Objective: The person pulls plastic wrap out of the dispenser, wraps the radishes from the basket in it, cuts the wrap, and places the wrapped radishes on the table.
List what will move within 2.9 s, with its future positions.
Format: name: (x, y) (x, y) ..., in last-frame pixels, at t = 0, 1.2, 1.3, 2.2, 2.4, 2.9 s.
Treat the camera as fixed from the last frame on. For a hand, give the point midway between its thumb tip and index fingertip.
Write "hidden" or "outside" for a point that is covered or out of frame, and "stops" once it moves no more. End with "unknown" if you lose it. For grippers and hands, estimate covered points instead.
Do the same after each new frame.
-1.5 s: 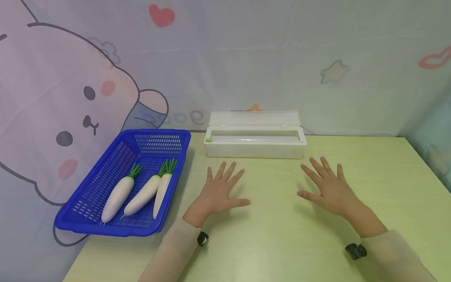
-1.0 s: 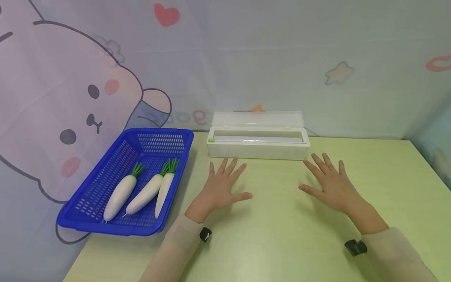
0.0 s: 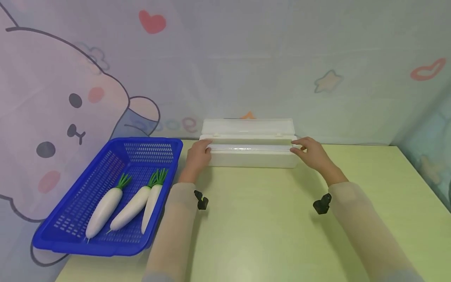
clear plastic wrap sheet: (250, 148) (251, 145) (252, 144) (250, 143) (250, 143) (251, 139)
left hand: (210, 144) (211, 141) (211, 140) (210, 131) (209, 129) (209, 124)
right hand: (285, 146) (287, 142) (287, 141) (287, 132) (288, 130) (289, 125)

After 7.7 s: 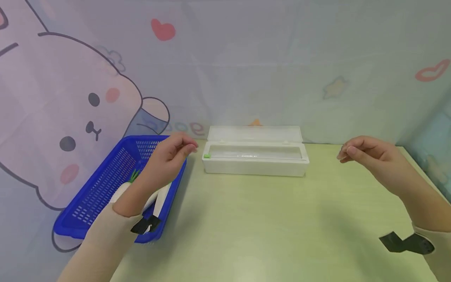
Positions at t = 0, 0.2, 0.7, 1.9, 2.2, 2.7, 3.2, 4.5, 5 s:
white radish with green top: (161, 197) (161, 197) (161, 197) (161, 197) (161, 197) (161, 197) (161, 197) (159, 193) (163, 174)
clear plastic wrap sheet: hidden (262, 168) (260, 195) (257, 206) (257, 206) (255, 208) stops

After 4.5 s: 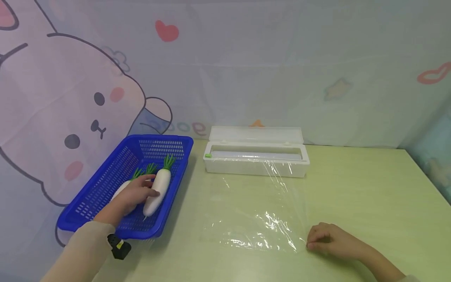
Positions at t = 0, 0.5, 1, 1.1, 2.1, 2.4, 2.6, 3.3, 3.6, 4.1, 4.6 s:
white radish with green top: (159, 189) (164, 166) (223, 178) (232, 182) (261, 213) (260, 215) (260, 214) (260, 211) (258, 209) stops
left hand: (160, 182) (166, 162) (219, 175) (228, 178) (251, 207) (252, 207) (251, 207) (253, 205) (250, 203) (225, 213) (211, 233)

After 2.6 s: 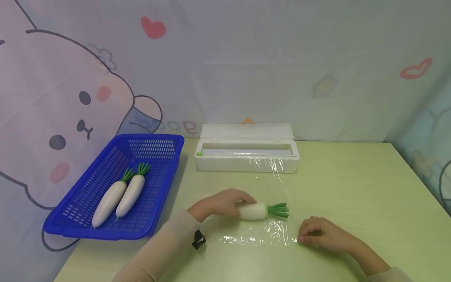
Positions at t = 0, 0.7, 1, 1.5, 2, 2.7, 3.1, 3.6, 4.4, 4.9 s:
clear plastic wrap sheet: (249, 204) (250, 203) (250, 203) (249, 202) (249, 202) (250, 201) (250, 195) (250, 189) stops
left hand: (243, 204) (245, 202) (242, 199) (218, 210) (203, 231) (201, 225) (202, 214) (204, 199) (205, 187) (206, 190)
right hand: (294, 236) (294, 235) (294, 235) (295, 234) (294, 234) (294, 233) (295, 226) (295, 206) (293, 188) (289, 193)

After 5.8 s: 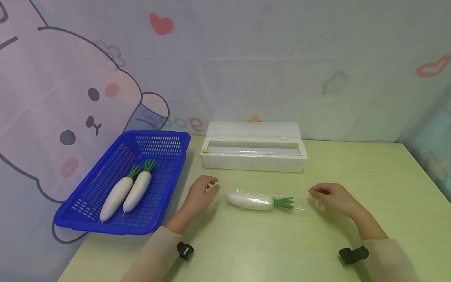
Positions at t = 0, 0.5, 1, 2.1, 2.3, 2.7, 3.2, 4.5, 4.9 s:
white radish with green top: (254, 201) (255, 202) (254, 199) (254, 189) (254, 187) (254, 185) (254, 181) (252, 186) (252, 186)
clear plastic wrap sheet: (256, 187) (255, 186) (254, 184) (254, 177) (254, 176) (254, 175) (254, 173) (249, 176) (249, 176)
left hand: (218, 181) (238, 193) (237, 196) (237, 186) (236, 184) (236, 183) (235, 178) (222, 159) (208, 149)
right hand: (302, 189) (273, 192) (266, 196) (264, 186) (265, 184) (264, 183) (265, 179) (251, 157) (223, 138)

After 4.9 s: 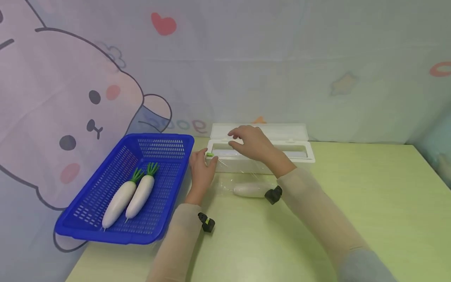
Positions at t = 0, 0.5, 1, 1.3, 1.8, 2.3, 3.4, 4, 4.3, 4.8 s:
clear plastic wrap sheet: (252, 180) (252, 180) (252, 180) (235, 181) (247, 180) (258, 179) (260, 178) (260, 179) (260, 184) (262, 194)
small green slide cutter: (209, 154) (209, 154) (210, 155) (211, 156) (226, 155) (289, 157) (309, 156) stops
left hand: (212, 152) (211, 152) (212, 155) (212, 155) (212, 155) (211, 155) (215, 158) (214, 161) (214, 166) (211, 178)
right hand: (228, 141) (208, 145) (210, 155) (213, 155) (227, 155) (284, 156) (302, 156) (302, 162) (303, 167) (309, 180)

